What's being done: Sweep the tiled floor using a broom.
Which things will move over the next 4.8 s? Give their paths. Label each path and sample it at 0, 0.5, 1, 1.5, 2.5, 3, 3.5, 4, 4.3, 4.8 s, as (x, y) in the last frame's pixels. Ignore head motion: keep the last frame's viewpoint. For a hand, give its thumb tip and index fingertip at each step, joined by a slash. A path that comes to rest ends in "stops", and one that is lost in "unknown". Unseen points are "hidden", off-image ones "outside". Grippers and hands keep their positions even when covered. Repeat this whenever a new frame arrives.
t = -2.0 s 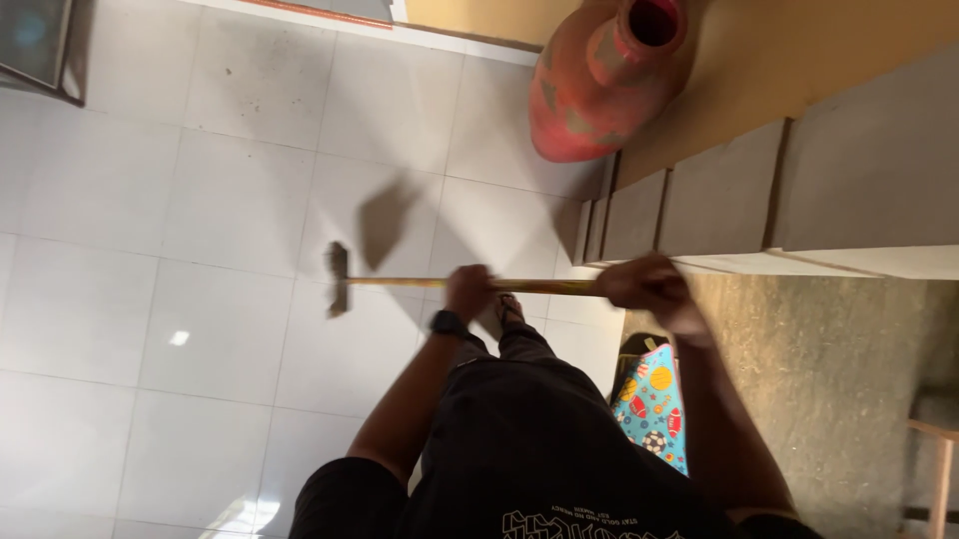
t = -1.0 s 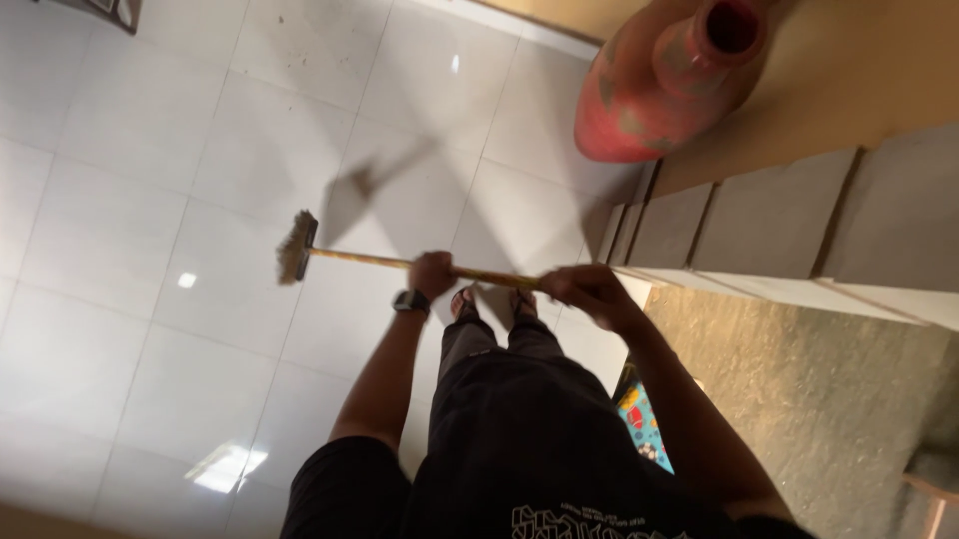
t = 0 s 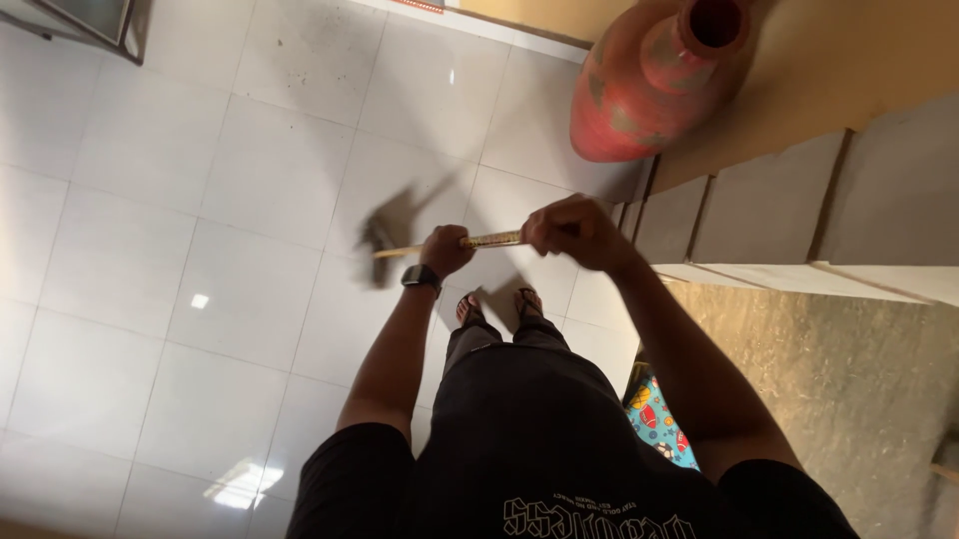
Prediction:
broom with yellow handle: (427, 249) (615, 236) (444, 242) (593, 240) (409, 71) (565, 39) (424, 80) (614, 120) (573, 105) (475, 93)
left hand: (473, 244)/(467, 250) (625, 246)/(623, 239) (490, 245)/(478, 252) (635, 262)/(629, 262) (441, 117)/(430, 127) (582, 110)/(575, 106) (467, 123)/(454, 134) (624, 188)/(603, 185) (580, 165)/(562, 168) (488, 136)/(472, 143)
right hand: (532, 245)/(545, 250) (679, 259)/(682, 269) (547, 249)/(559, 269) (622, 313)/(646, 315) (535, 32)/(552, 47) (509, 7)/(539, 25) (535, 43)/(541, 79) (553, 130)/(584, 143) (489, 126)/(526, 141) (450, 82)/(477, 100)

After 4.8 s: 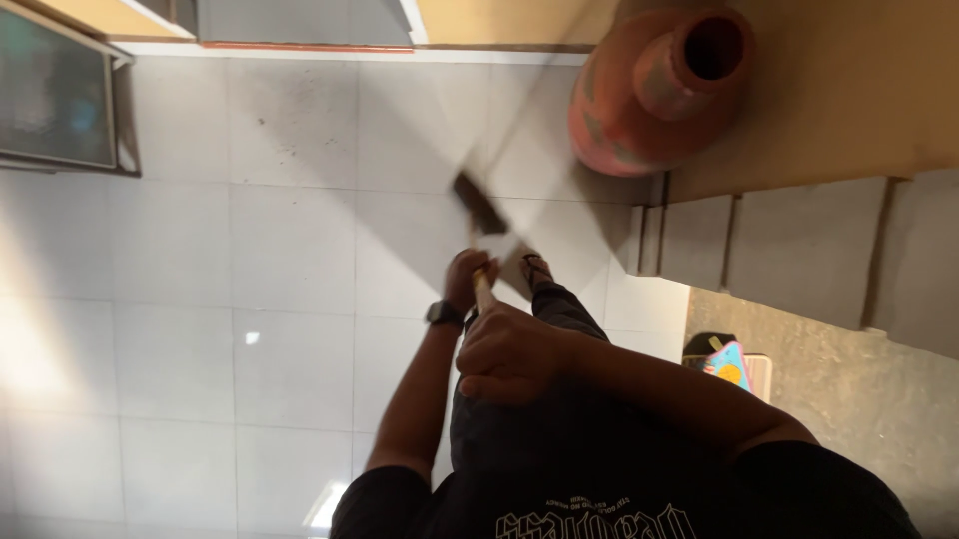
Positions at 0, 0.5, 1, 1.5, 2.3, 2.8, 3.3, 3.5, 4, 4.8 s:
broom with yellow handle: (479, 266) (500, 265) (449, 294) (467, 266) (376, 321) (522, 228) (366, 319) (392, 306) (453, 281) (489, 249)
left hand: (498, 263)/(483, 273) (545, 259)/(538, 258) (506, 273)/(497, 273) (518, 235)/(500, 237) (432, 270)/(425, 277) (568, 231)/(554, 224) (429, 278)/(427, 281) (464, 264)/(456, 266) (515, 250)/(505, 245) (558, 247)/(542, 251)
right hand: (462, 349)/(490, 344) (632, 348)/(638, 333) (471, 403)/(505, 358) (584, 251)/(586, 246) (464, 303)/(485, 298) (516, 310)/(542, 297) (434, 367)/(461, 352) (540, 308)/(565, 299) (430, 382)/(451, 362) (439, 368)/(489, 354)

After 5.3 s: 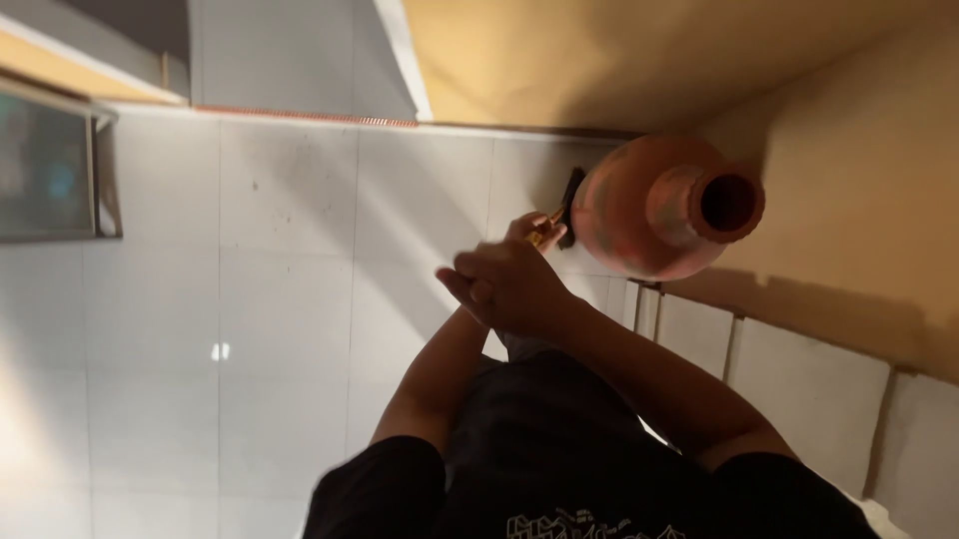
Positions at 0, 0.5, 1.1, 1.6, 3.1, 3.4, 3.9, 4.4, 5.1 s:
broom with yellow handle: (547, 226) (523, 141) (482, 161) (514, 137) (356, 210) (394, 236) (379, 223) (322, 219) (326, 240)
left hand: (560, 231)/(546, 216) (536, 150)/(521, 159) (497, 177)/(493, 189) (519, 151)/(504, 166) (414, 199)/(407, 214) (446, 232)/(434, 245) (455, 192)/(446, 195) (394, 175)/(385, 178) (421, 192)/(404, 194)
right hand: (443, 278)/(478, 286) (379, 114)/(424, 130) (323, 223)/(376, 231) (348, 143)/(398, 152) (417, 399)/(457, 349) (370, 396)/(395, 371) (352, 368)/(389, 315) (302, 283)/(310, 274) (314, 303)/(319, 286)

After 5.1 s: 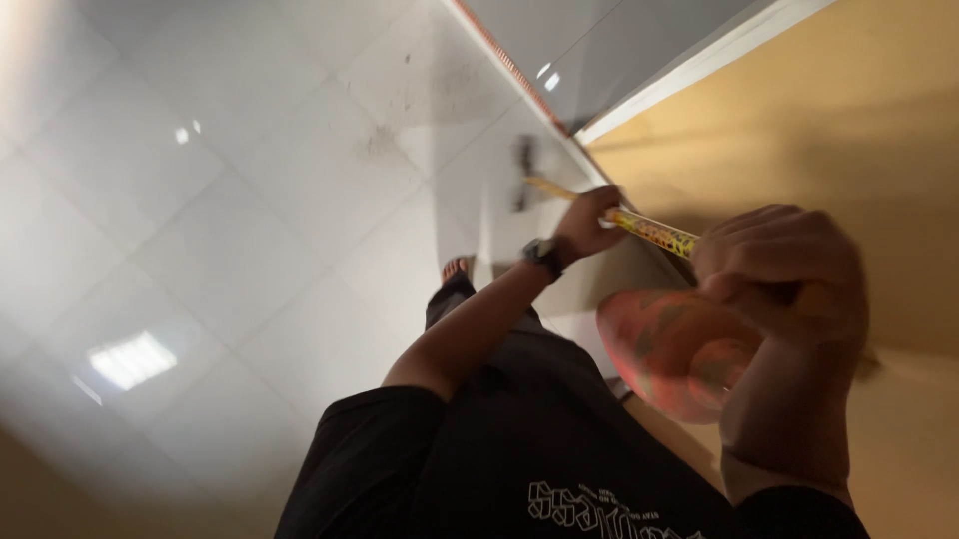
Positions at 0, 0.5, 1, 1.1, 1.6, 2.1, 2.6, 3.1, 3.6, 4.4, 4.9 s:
broom with yellow handle: (592, 210) (460, 239) (528, 249) (466, 250) (561, 248) (462, 222) (639, 198) (490, 39) outside outside (342, 27)
left hand: (631, 224)/(615, 212) (501, 233)/(492, 235) (561, 247)/(557, 242) (506, 249)/(503, 244) (599, 254)/(588, 251) (500, 227)/(497, 229) (639, 239)/(618, 236) (518, 103)/(504, 110) (441, 31)/(425, 44) outside/(481, 17) (407, 75)/(394, 83)
right hand: (715, 297)/(726, 289) (553, 310)/(576, 308) (522, 335)/(573, 310) (507, 330)/(526, 308) (679, 347)/(711, 344) (594, 306)/(639, 295) (578, 278)/(625, 273) (383, 77)/(438, 71) outside outside outside

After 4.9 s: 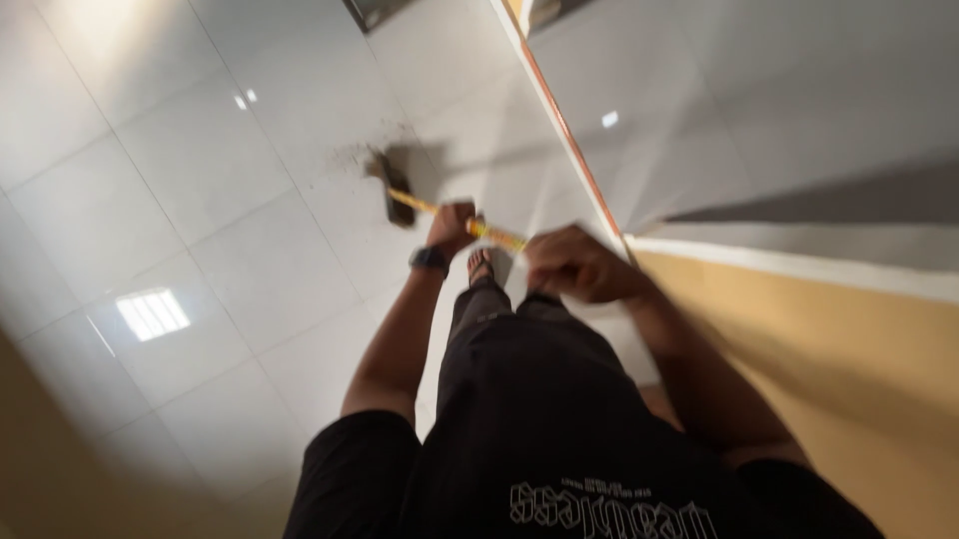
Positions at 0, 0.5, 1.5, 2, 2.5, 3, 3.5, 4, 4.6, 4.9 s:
broom with yellow handle: (450, 217) (535, 217) (476, 230) (602, 249) (529, 141) outside outside outside outside outside
left hand: (489, 220)/(475, 223) (551, 233)/(544, 236) (506, 231)/(504, 227) (628, 279)/(625, 277) (555, 167)/(552, 164) (536, 37)/(521, 61) outside outside outside outside
right hand: (528, 282)/(551, 276) (484, 328)/(527, 314) (517, 316)/(560, 295) (673, 369)/(693, 351) (443, 203)/(487, 209) (440, 23)/(499, 7) outside outside outside outside

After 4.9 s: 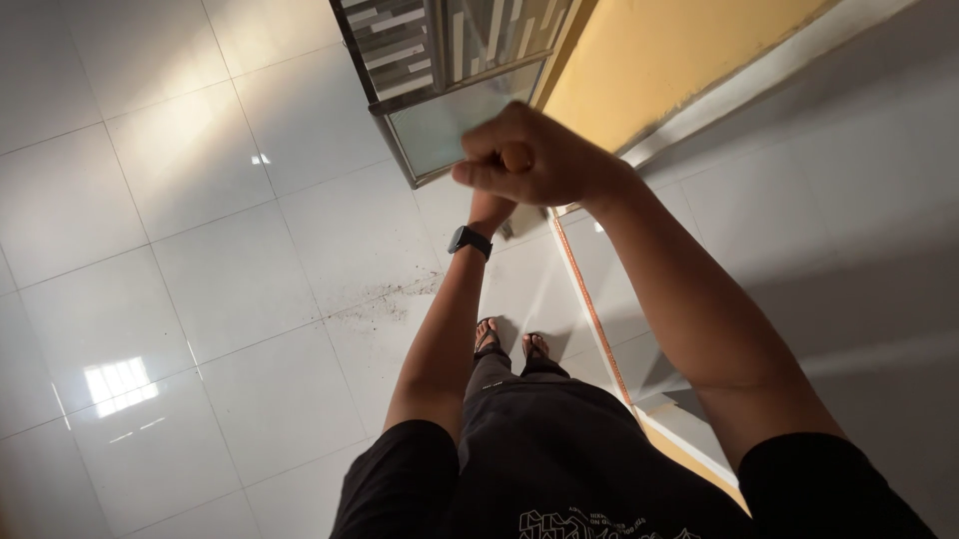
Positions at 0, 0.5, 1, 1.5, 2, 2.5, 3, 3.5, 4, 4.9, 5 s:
broom with yellow handle: (512, 187) (461, 220) (481, 237) (420, 237) (437, 257) (511, 264) (592, 282) (635, 318) (485, 351) (454, 324) (504, 331)
left hand: (494, 178)/(496, 177) (448, 205)/(457, 206) (511, 217)/(503, 222) (449, 214)/(441, 225) (463, 236)/(454, 249) (519, 258)/(506, 263) (576, 267)/(560, 273) (632, 271)/(618, 268) (501, 308)/(494, 315) (483, 270)/(475, 270) (533, 278)/(527, 275)
right hand: (457, 184)/(511, 179) (380, 292)/(417, 264) (455, 292)/(500, 283) (468, 284)/(513, 254) (498, 322)/(539, 297) (476, 336)/(521, 314) (586, 367)/(620, 351) (748, 367)/(763, 357) (613, 425)/(639, 387) (571, 405)/(599, 383) (586, 430)/(619, 399)

